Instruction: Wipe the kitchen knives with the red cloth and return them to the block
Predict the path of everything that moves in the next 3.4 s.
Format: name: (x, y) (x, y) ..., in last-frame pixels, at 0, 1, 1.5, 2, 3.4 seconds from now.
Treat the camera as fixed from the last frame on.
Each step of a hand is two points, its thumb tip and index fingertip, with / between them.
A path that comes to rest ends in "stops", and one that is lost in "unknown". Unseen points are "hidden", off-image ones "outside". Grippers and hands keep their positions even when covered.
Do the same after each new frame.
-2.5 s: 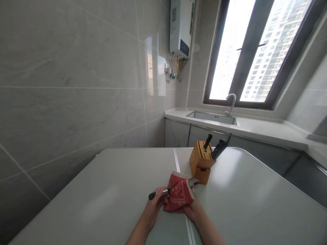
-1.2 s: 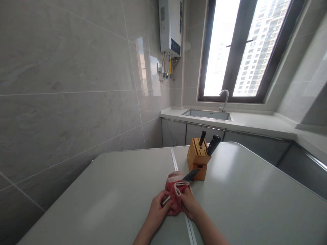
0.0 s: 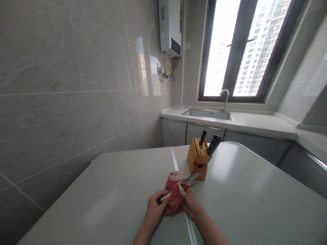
black-handled kitchen knife: (178, 189) (167, 188) (166, 187) (159, 177) (181, 179)
red cloth with white trim: (176, 192) (186, 188) (185, 188) (184, 188) (179, 190)
left hand: (170, 196)/(170, 193) (161, 190)/(160, 190) (158, 189)/(157, 188) (152, 185)/(152, 184) (171, 199)/(173, 200)
right hand: (176, 186)/(175, 183) (189, 178)/(185, 179) unknown

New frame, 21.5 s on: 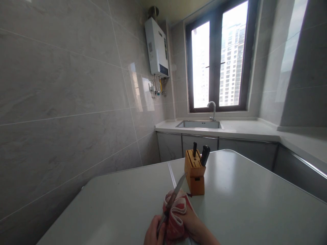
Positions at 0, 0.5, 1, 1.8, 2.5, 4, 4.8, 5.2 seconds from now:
black-handled kitchen knife: (171, 201) (171, 202) (171, 202) (171, 202) (172, 203) (177, 204) (177, 207) (174, 206)
left hand: (165, 222)/(166, 223) (164, 221)/(166, 223) (165, 222)/(166, 223) (164, 222)/(167, 225) (165, 222)/(167, 225) (164, 221)/(164, 231) (170, 227)/(171, 224) (168, 225)/(169, 229)
right hand: (172, 215)/(169, 200) (172, 216)/(169, 202) (172, 215)/(169, 204) (172, 215)/(169, 201) (172, 214)/(169, 203) (175, 204)/(174, 199) (173, 212)/(171, 206) (174, 209)/(172, 203)

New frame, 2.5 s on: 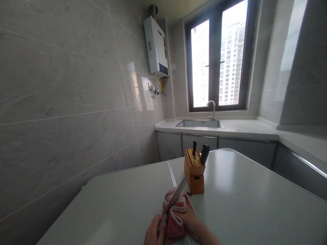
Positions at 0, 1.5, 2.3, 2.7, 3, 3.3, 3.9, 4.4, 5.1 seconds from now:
left hand: (165, 220)/(167, 224) (164, 220)/(164, 230) (170, 225)/(171, 222) (168, 224)/(169, 227) (166, 223)/(167, 228) (164, 221)/(165, 226) (169, 225)/(172, 217) (163, 220)/(170, 219) (161, 218)/(167, 230)
right hand: (172, 213)/(169, 202) (175, 203)/(174, 198) (173, 210)/(171, 204) (174, 208)/(171, 202) (174, 207)/(172, 201) (174, 209)/(171, 198) (171, 224)/(167, 209) (171, 223)/(167, 209) (171, 218)/(169, 208)

